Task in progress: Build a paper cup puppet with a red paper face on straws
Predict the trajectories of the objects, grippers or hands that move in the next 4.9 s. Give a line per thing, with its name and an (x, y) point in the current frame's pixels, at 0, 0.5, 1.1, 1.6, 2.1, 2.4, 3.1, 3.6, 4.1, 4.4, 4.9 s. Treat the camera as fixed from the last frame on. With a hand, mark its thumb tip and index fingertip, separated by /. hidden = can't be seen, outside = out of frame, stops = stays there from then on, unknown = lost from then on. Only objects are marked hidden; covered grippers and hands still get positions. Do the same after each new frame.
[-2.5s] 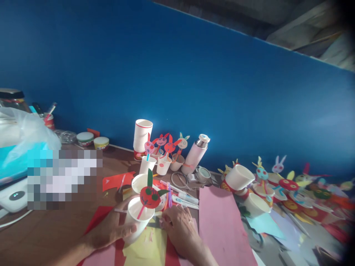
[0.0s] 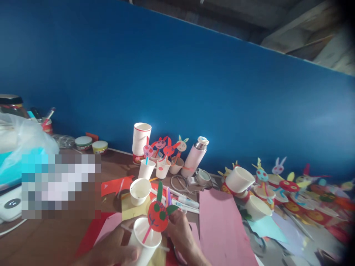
paper cup puppet with red face and green ears: (144, 240) (144, 241) (143, 240) (140, 231) (139, 227) (139, 227) (140, 226) (140, 226) (143, 223) (154, 220) (163, 218)
right hand: (160, 219)/(162, 224) (157, 222)/(159, 229) (157, 221)/(162, 228) (173, 208)/(174, 217) (164, 219)/(169, 223) (164, 221)/(167, 224) (168, 218)/(167, 219) (167, 215)/(167, 214) (167, 212)/(169, 211) (174, 205)/(175, 203) (182, 200)/(182, 198)

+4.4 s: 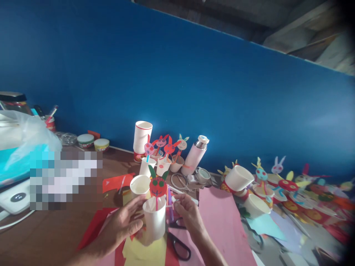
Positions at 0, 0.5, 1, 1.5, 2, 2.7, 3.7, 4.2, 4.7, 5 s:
paper cup puppet with red face and green ears: (155, 216) (163, 213) (196, 192) (178, 192) (163, 207) (154, 214) (154, 217) stops
left hand: (140, 217)/(148, 196) (145, 217)/(147, 208) (152, 227)/(154, 231) (171, 217)/(177, 225) (164, 229)/(167, 234) unknown
right hand: (175, 201)/(175, 199) (182, 196)/(182, 195) (211, 187)/(211, 183) (187, 201)/(182, 199) (174, 228)/(165, 223) (157, 241)/(152, 245) (154, 248)/(154, 241) (151, 248)/(154, 245) (156, 244)/(155, 238) (166, 209)/(163, 209)

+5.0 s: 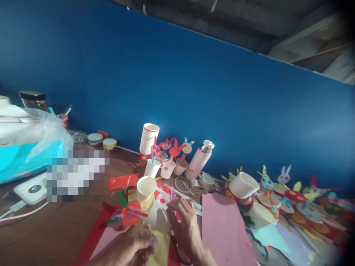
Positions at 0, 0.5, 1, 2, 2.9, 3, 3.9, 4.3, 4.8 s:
paper cup puppet with red face and green ears: (157, 218) (157, 216) (151, 205) (145, 200) (143, 203) (141, 205) (146, 211) stops
roll of clear tape: (162, 199) (162, 199) (162, 199) (163, 199) (169, 191) (168, 192) (163, 198) (162, 200) (163, 206)
short empty white paper cup: (146, 189) (145, 180) (136, 173) stops
left hand: (157, 230)/(152, 248) (156, 234)/(148, 247) (149, 216)/(144, 229) (143, 203)/(140, 238) (133, 247)/(119, 258) (128, 253)/(115, 260) (163, 196)/(165, 197) (163, 197)/(164, 199) (164, 202)/(165, 205)
right hand: (171, 209)/(167, 210) (154, 184)/(151, 185) (159, 175)/(153, 172) (171, 206)/(165, 201) (173, 197)/(173, 196) (172, 198)/(171, 198) (175, 193)/(170, 198) (174, 197)/(169, 195) (176, 200)/(174, 205)

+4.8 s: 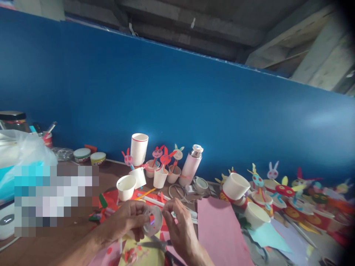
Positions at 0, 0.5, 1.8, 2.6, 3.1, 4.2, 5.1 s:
left hand: (153, 216)/(155, 219) (147, 213)/(153, 203) (152, 216)/(156, 211) (152, 223)/(157, 201) (143, 227)/(159, 204) (149, 211)/(155, 200) (136, 171)/(135, 173)
right hand: (166, 212)/(165, 218) (162, 221)/(156, 218) (160, 230)/(158, 223) (151, 227)/(154, 225) (144, 238)/(152, 231) (147, 233)/(155, 231) (145, 234)/(154, 229)

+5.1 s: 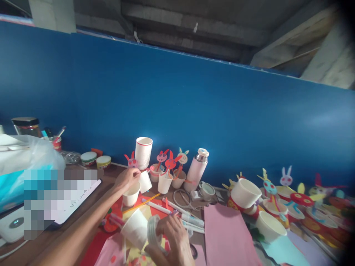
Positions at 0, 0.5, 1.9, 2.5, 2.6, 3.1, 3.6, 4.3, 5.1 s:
roll of clear tape: (154, 231) (151, 234) (150, 234) (160, 222) (164, 217) (165, 212) (164, 215) (165, 211) (160, 220)
paper cup puppet with pink face and blue straw: (144, 182) (146, 181) (150, 186) (152, 182) stops
left hand: (140, 175)/(140, 177) (146, 178)/(146, 184) (152, 182)/(154, 186) (157, 188)/(159, 191) (162, 194)/(164, 202) (165, 208)/(168, 201) (167, 207)/(167, 209) (166, 213)/(170, 198) (162, 211)/(167, 204)
right hand: (150, 243)/(159, 238) (148, 246)/(157, 241) (146, 250)/(155, 242) (158, 231)/(164, 231) (162, 224)/(167, 228) (169, 223)/(164, 216) (172, 222)/(168, 218) (172, 220)/(169, 218) (166, 222)/(165, 207)

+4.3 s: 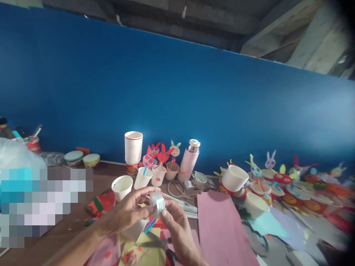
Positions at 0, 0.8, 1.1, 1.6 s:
roll of clear tape: (156, 204) (152, 213) (155, 216) (157, 214)
left hand: (157, 205)/(162, 191) (153, 204)/(159, 196) (154, 211)/(163, 203) (151, 213)/(162, 205)
right hand: (164, 211)/(160, 210) (158, 214)/(157, 200) (163, 214)/(156, 207) (163, 214)/(160, 209)

